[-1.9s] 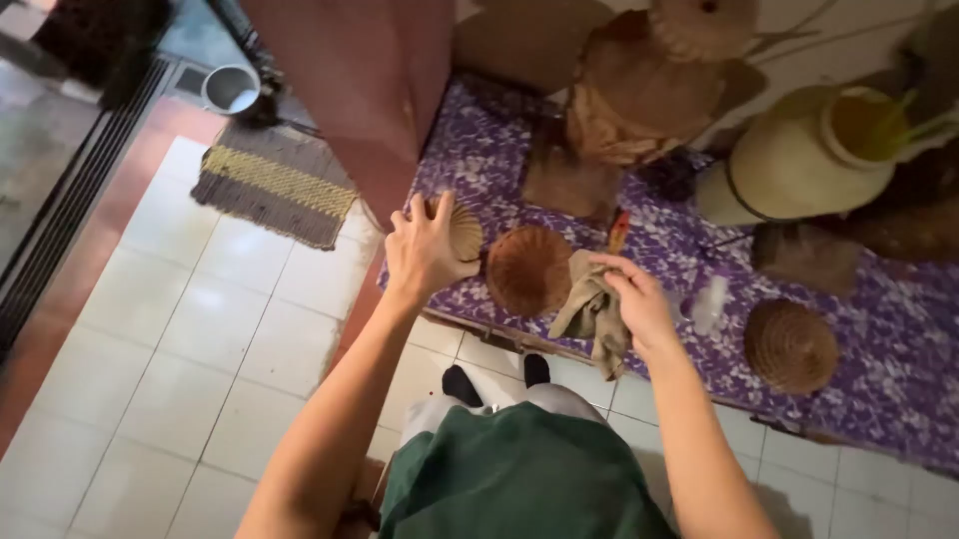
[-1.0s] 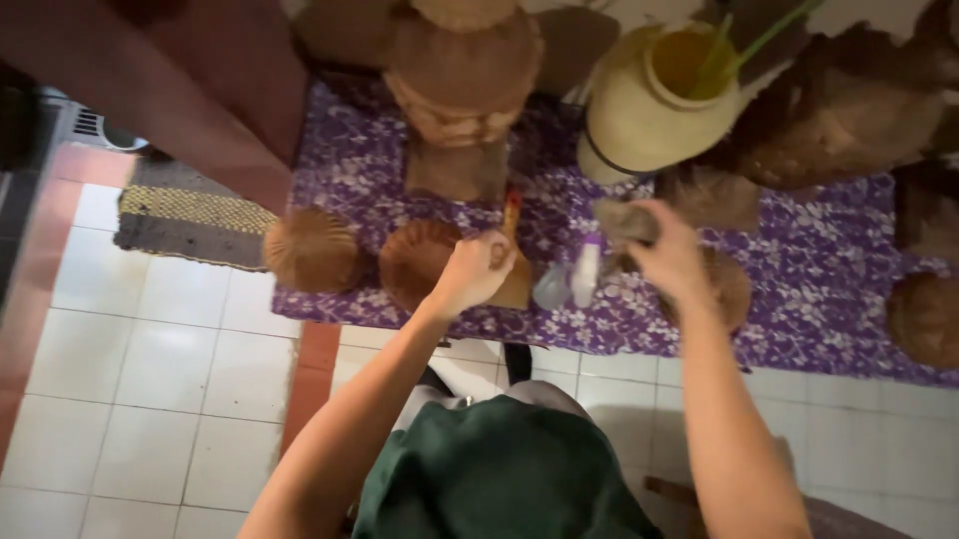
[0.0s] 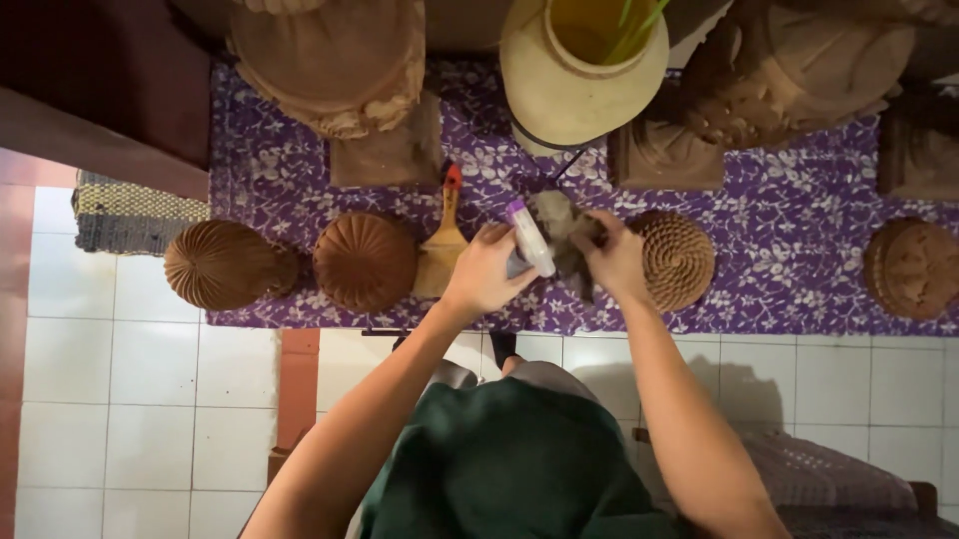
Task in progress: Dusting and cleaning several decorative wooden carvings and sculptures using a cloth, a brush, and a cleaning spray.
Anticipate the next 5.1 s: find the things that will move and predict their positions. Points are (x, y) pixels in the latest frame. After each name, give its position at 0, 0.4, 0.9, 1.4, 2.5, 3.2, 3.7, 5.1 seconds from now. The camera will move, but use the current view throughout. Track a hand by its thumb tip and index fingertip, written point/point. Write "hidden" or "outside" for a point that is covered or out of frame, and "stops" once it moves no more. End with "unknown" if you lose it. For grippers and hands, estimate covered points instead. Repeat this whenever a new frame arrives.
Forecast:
grey-beige cleaning cloth: (566, 237) (519, 321) (519, 321) (519, 321) (519, 321) (519, 321) hidden hidden
clear spray bottle with purple nozzle: (526, 247) (497, 260) (505, 263) (520, 241) (511, 274) (511, 274) (511, 274) hidden
wide brush with red-tipped handle: (445, 244) (445, 244) (445, 244) (451, 248) (478, 173) (466, 222) (176, 343) outside
carved wooden urn with square base: (342, 67) (342, 67) (342, 67) (342, 67) (358, 113) (259, 137) outside outside
left hand: (538, 270)/(526, 238) (499, 290)/(488, 244) (494, 305)/(500, 261) (457, 240)/(428, 223) (358, 112)/(239, 30) (146, 156)/(53, 115) outside outside
right hand: (576, 235)/(586, 215) (548, 196)/(556, 172) (487, 261)/(507, 213) (502, 250)/(521, 193) (499, 112)/(477, 137) (488, 171)/(472, 185) (169, 301)/(160, 313) outside

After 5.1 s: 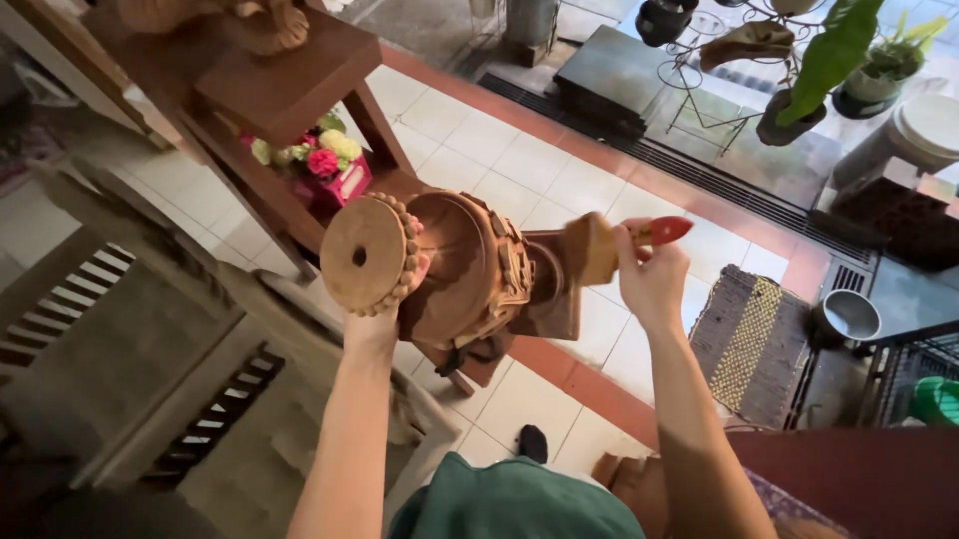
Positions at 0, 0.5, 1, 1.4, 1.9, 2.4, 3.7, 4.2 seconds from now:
wide brush with red-tipped handle: (617, 243) (641, 228) (604, 195) (647, 220) (605, 258) (576, 280) (619, 279) (644, 253)
carved wooden urn with square base: (457, 273) (495, 284) (517, 301) (498, 263) (459, 263) (467, 265) (499, 250) (529, 243)
left hand: (395, 232)/(398, 208) (496, 257)/(484, 242) (538, 268)/(522, 232) (516, 237)/(485, 211) (464, 241)/(440, 228) (471, 251)/(430, 237) (492, 236)/(503, 189) (488, 220)/(491, 170)
right hand: (621, 228)/(621, 227) (650, 213)/(647, 210) (618, 170)/(611, 173) (659, 207)/(655, 206) (620, 243)/(615, 245) (584, 250)/(570, 247) (642, 270)/(638, 272) (659, 246)/(655, 249)

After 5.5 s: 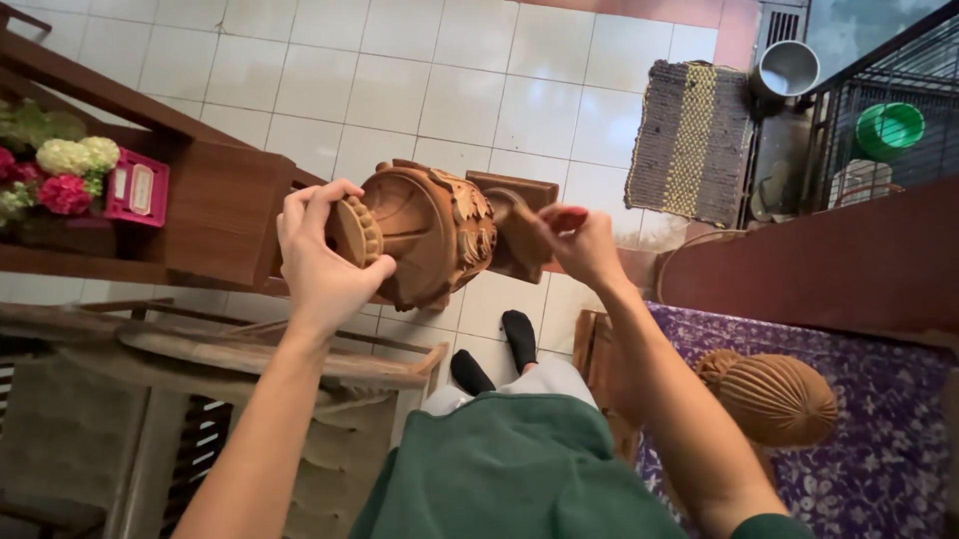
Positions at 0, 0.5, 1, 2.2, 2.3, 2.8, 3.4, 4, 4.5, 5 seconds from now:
wide brush with red-tipped handle: (532, 228) (574, 218) (577, 203) (597, 243) (588, 258) (591, 276) (676, 212) (674, 208) (670, 136) (702, 181)
carved wooden urn with square base: (429, 235) (436, 216) (430, 214) (446, 237) (450, 237) (442, 230) (524, 145) (573, 63) (565, 61) (572, 104)
left hand: (385, 257)/(360, 197) (386, 241)/(347, 189) (388, 230)/(345, 183) (410, 277)/(416, 216) (406, 284)/(413, 218) (372, 268)/(379, 175) (455, 134)/(417, 80) (519, 85)/outside (526, 91)/(531, 3) (524, 141)/(566, 41)
right hand: (535, 222)/(539, 223) (562, 211)/(567, 210) (578, 197)/(577, 196) (562, 207)/(558, 210) (547, 215)/(555, 233) (559, 227)/(560, 239) (658, 170)/(671, 196) (700, 171)/(686, 183) (725, 123)/(694, 127) (759, 178)/(724, 177)

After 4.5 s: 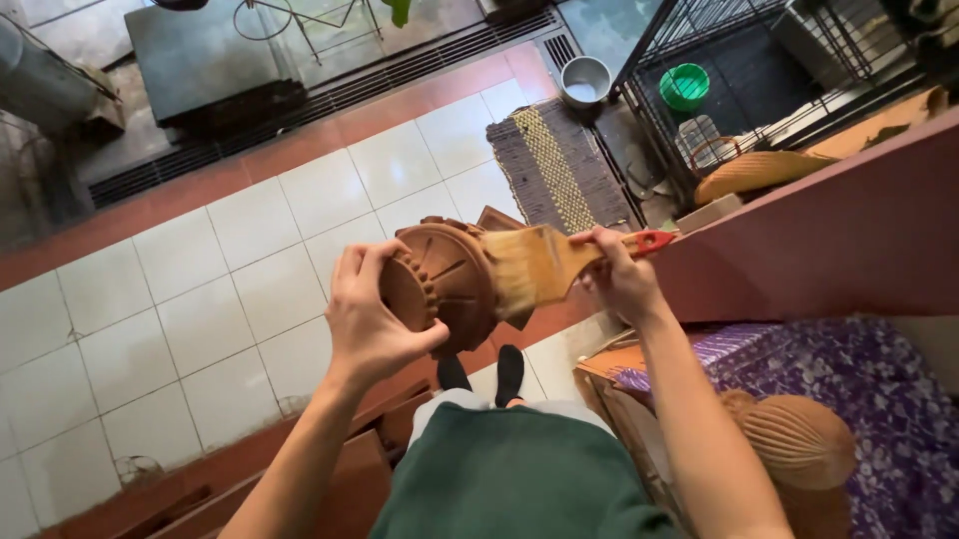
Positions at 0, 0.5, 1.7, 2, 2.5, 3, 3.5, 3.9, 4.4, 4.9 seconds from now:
wide brush with red-tipped handle: (562, 259) (610, 292) (588, 444) (528, 506) (536, 495) (533, 472) (542, 488) (545, 501) (461, 534) outside
carved wooden urn with square base: (453, 281) (485, 341) outside outside outside outside outside outside outside outside
left hand: (433, 321)/(399, 253) (459, 386)/(453, 300) outside outside outside outside outside outside outside outside
right hand: (599, 233)/(577, 244) (653, 274)/(625, 281) (571, 425)/(572, 448) (526, 474)/(535, 498) (526, 463)/(523, 477) (469, 472)/(483, 456) (494, 471)/(484, 452) (497, 485)/(504, 479) outside/(400, 524) outside

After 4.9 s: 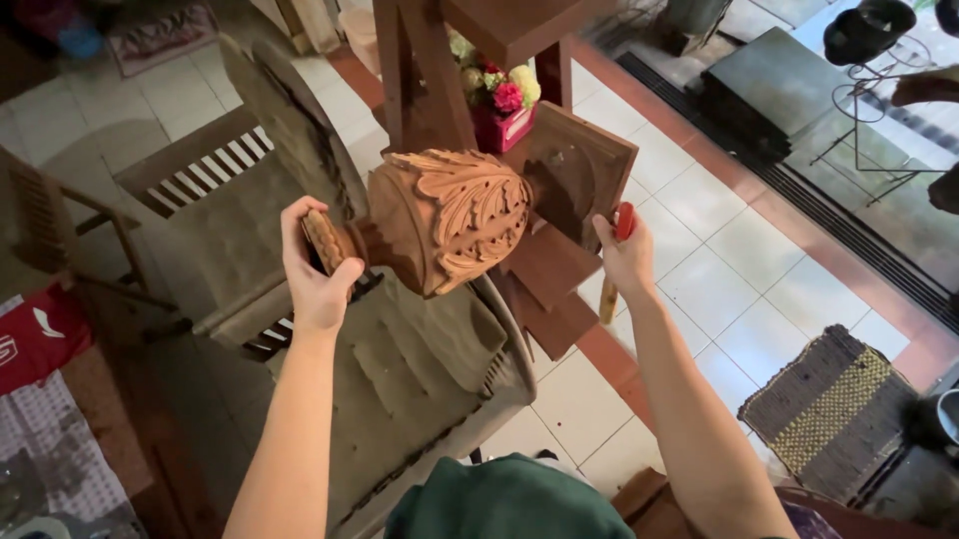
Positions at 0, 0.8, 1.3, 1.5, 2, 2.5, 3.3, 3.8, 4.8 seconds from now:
wide brush with red-tipped handle: (614, 269) (587, 265) (614, 254) (677, 256) (866, 304) outside outside outside (895, 340)
carved wooden urn with square base: (450, 219) (455, 232) (469, 232) (513, 231) (721, 244) (862, 292) (906, 274) (923, 258) (897, 278)
left hand: (356, 261)/(323, 210) (381, 276)/(345, 221) (409, 268)/(374, 205) (450, 258)/(430, 185) (683, 261)/(715, 187) (839, 312)/(885, 250) (908, 269)/(928, 214) (904, 267)/(952, 220) (833, 291)/(922, 294)
right hand: (597, 216)/(605, 211) (632, 241)/(596, 259) (651, 234)/(632, 258) (711, 234)/(694, 252) outside/(904, 305) outside outside outside (936, 326)/(924, 339)

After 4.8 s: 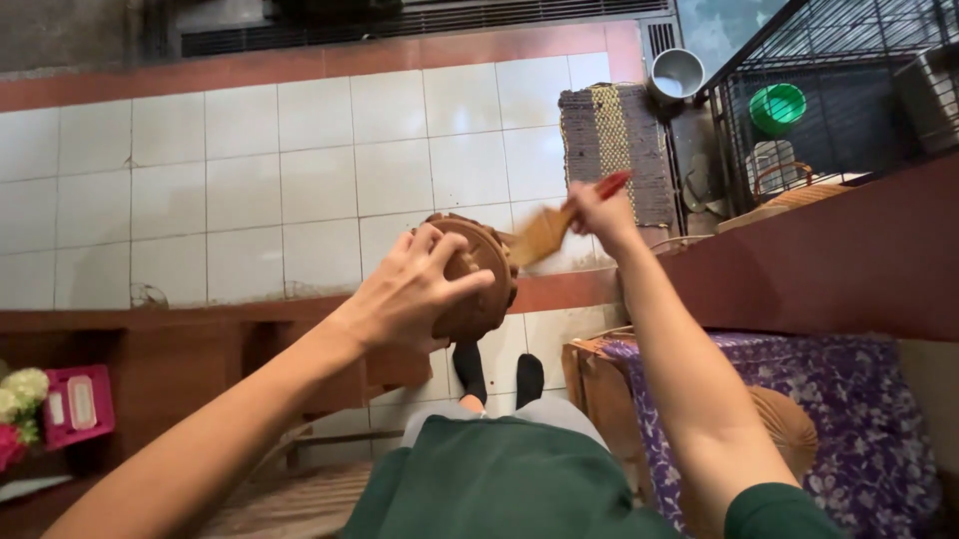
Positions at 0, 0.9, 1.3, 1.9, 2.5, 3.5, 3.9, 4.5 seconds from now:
wide brush with red-tipped handle: (557, 225) (549, 221) (537, 246) (533, 236) (578, 329) (795, 257) outside outside
carved wooden urn with square base: (468, 279) (478, 259) (471, 276) (481, 315) (424, 391) (513, 421) outside outside
left hand: (444, 333)/(490, 284) (440, 279)/(414, 208) (433, 293)/(401, 229) (449, 347)/(440, 269) (394, 394)/(360, 321) (379, 470)/(323, 414) outside outside
right hand: (567, 189)/(572, 204) (562, 199)/(555, 211) (551, 215)/(549, 226) (546, 211)/(542, 220) (560, 275)/(547, 281) (734, 272)/(745, 251) outside (941, 523)/(950, 527)

